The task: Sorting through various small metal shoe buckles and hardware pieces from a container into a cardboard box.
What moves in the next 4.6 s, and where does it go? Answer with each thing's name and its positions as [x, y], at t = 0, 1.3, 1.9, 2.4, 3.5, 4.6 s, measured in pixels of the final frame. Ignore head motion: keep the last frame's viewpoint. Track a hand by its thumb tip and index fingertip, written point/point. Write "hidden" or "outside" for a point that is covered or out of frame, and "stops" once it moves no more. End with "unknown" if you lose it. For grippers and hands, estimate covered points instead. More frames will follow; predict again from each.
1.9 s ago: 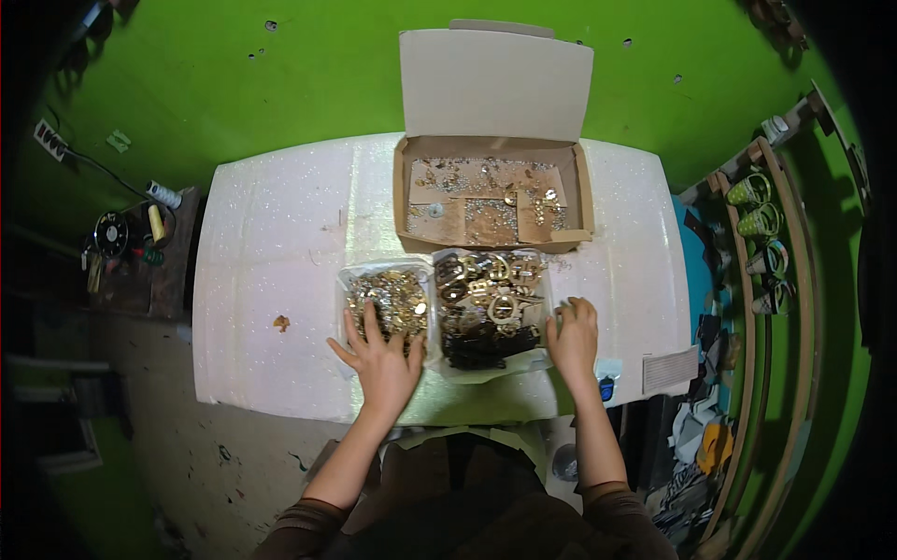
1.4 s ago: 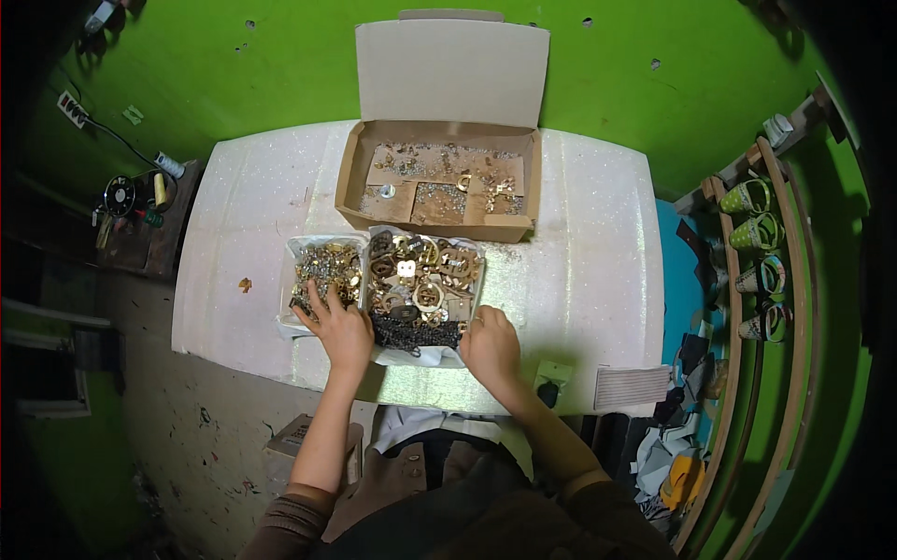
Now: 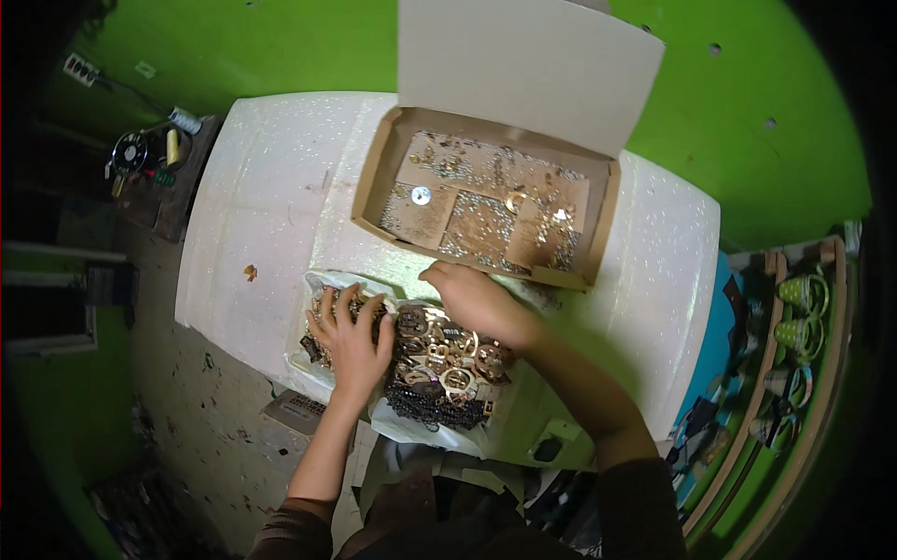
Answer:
plastic tray of small gold and silver hardware: [341, 329] [346, 333] [345, 326] [351, 295] [347, 308] [348, 312]
plastic tray of large gold buckles and black beads: [446, 368] [450, 379] [454, 367] [461, 347] [462, 334] [458, 342]
left hand: [385, 320]/[376, 302] [368, 386]/[366, 368] [384, 388]/[400, 387] [393, 357]/[411, 344] [380, 378]/[376, 366] [416, 398]/[414, 392]
right hand: [442, 291]/[426, 278] [425, 313]/[411, 299] [414, 408]/[415, 386] [421, 376]/[424, 350] [438, 396]/[440, 391] [477, 429]/[476, 422]

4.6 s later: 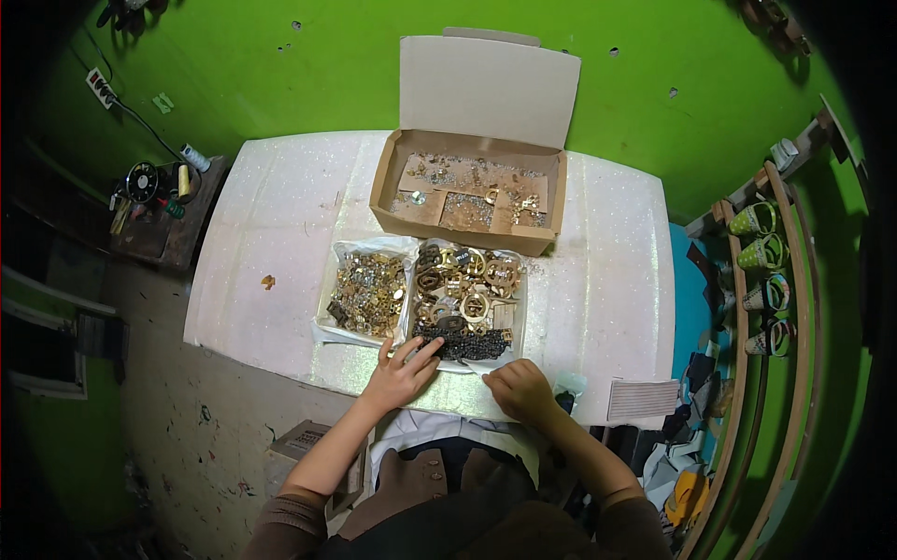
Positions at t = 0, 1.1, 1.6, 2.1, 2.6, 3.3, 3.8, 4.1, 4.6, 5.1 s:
handful of small metal hardware pieces: hidden hidden hidden hidden hidden hidden hidden hidden [426, 191] [398, 210]
left hand: [432, 369]/[430, 364] [409, 253]/[398, 246] [441, 206]/[436, 198] [432, 208]/[431, 201] [432, 209]/[432, 202] [432, 210]/[430, 205] [433, 209]/[431, 205] [432, 207]/[429, 206] [423, 179]/[443, 169] [386, 194]/[404, 188]
right hand: [493, 389]/[491, 380] [534, 262]/[524, 249] [505, 211]/[498, 203] [462, 231]/[452, 222] [461, 250]/[446, 241] [478, 263]/[477, 264] [467, 261]/[463, 261] [469, 257]/[464, 255] [438, 176]/[428, 170] [453, 210]/[472, 184]

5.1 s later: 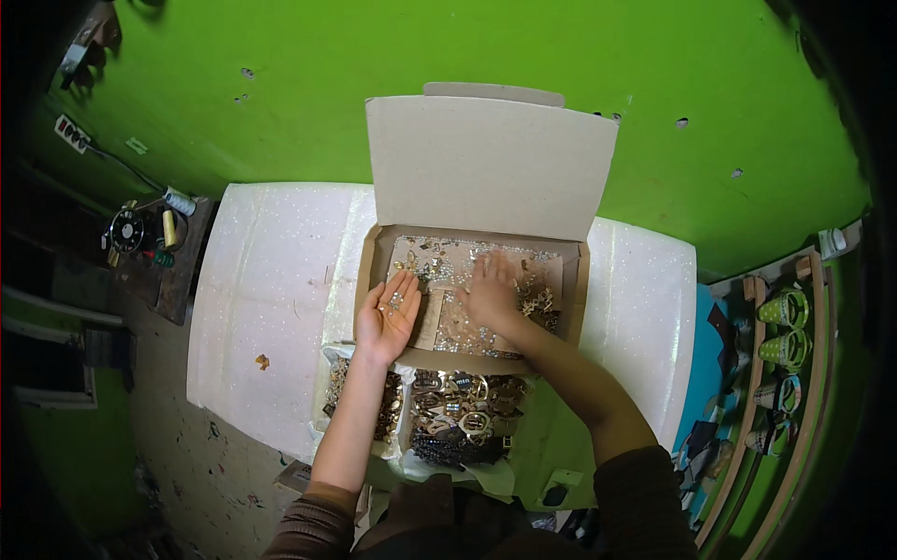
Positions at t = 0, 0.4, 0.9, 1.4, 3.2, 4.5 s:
handful of small metal hardware pieces: [394, 300] [395, 300] [396, 305] [399, 304] hidden [414, 300]
right hand: [459, 287]/[483, 253] [429, 291]/[421, 252] [430, 301]/[429, 280] [443, 251]/[454, 262] [463, 297]/[457, 288] [473, 271]/[465, 256]

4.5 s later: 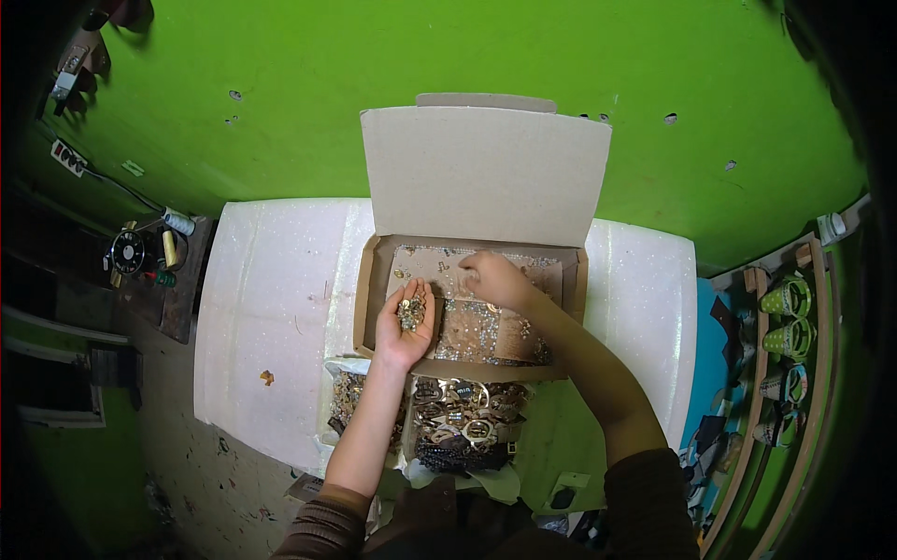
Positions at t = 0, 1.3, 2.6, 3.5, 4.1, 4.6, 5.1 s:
handful of small metal hardware pieces: [411, 312] [411, 315] [410, 367] [371, 434] [365, 429] [352, 431] [355, 426]
left hand: [402, 288]/[411, 281] [401, 291]/[410, 284] [400, 340]/[415, 336] [363, 412]/[376, 406] [359, 409]/[377, 402] [350, 411]/[366, 408] [352, 406]/[365, 405]
right hand: [468, 280]/[459, 266] [445, 295]/[433, 271] [418, 356]/[409, 352] [398, 431]/[394, 418] [381, 431]/[378, 417] [378, 432]/[383, 422] [378, 428]/[380, 425]

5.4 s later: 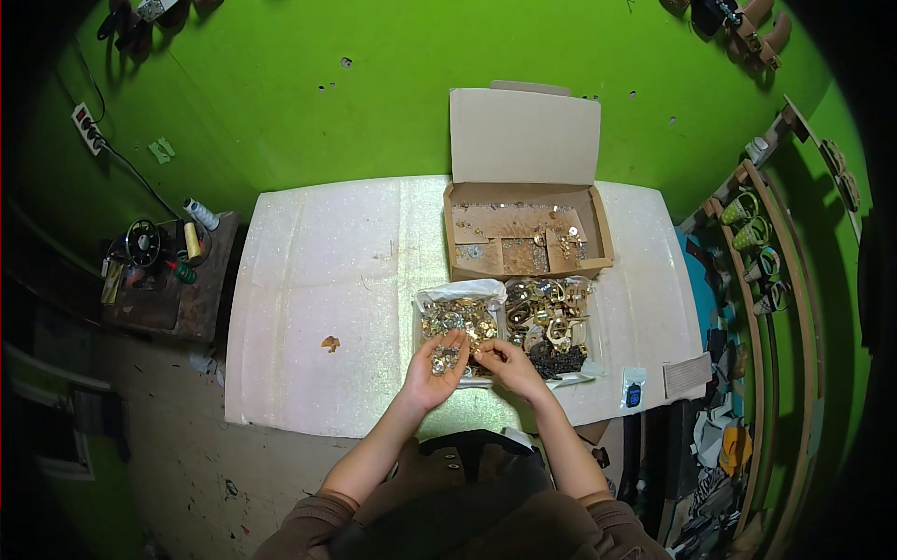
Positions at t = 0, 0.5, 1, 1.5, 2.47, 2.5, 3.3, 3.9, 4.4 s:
small gold metal piece: [474, 351] [485, 355] [539, 333] [529, 322] hidden hidden hidden hidden hidden
right hand: [477, 355]/[476, 353] [487, 358]/[486, 357] [541, 337]/[537, 336] [532, 321]/[537, 324] [467, 354]/[466, 343] [468, 353]/[467, 343] [476, 335]/[468, 334] [475, 346]/[471, 335] [478, 346]/[475, 335]

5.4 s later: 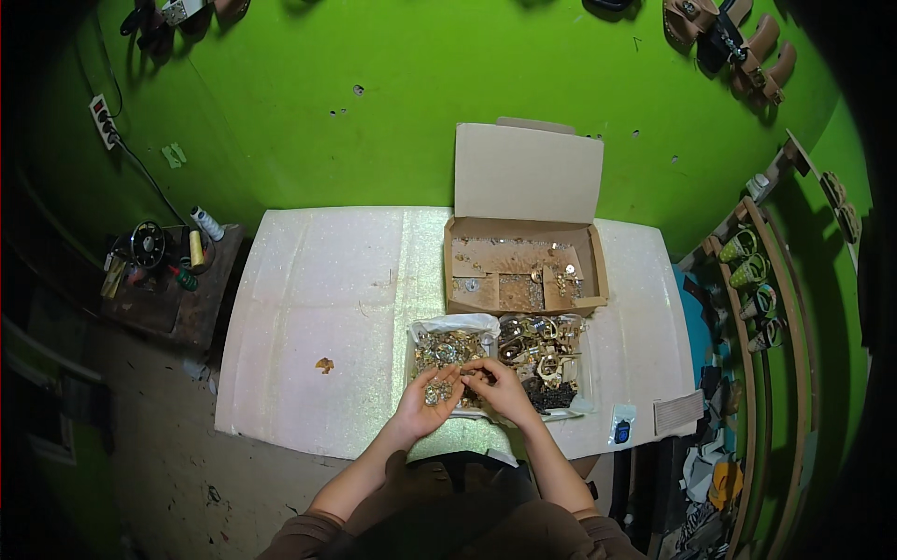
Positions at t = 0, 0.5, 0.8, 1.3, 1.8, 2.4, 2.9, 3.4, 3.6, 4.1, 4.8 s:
handful of small metal hardware pieces: [437, 391] [416, 384] [421, 383] [435, 384] [427, 379] [423, 378] [431, 378] [428, 380] [425, 378] [424, 378] [430, 382]
left hand: [435, 368]/[450, 368] [413, 362]/[423, 359] [418, 360]/[430, 357] [435, 360]/[459, 353] [421, 357]/[441, 347] [417, 356]/[437, 347] [426, 358]/[447, 348] [423, 359]/[444, 350] [421, 359]/[441, 348] [419, 359]/[439, 347] [428, 358]/[453, 348]
right hand: [466, 379]/[466, 368] [466, 377]/[466, 367] [470, 356]/[467, 351] [435, 386]/[439, 374] [469, 360]/[469, 352] [478, 352]/[471, 347] [454, 380]/[455, 375] [468, 370]/[467, 365] [485, 352]/[485, 351] [482, 352]/[482, 352] [438, 389]/[438, 373]

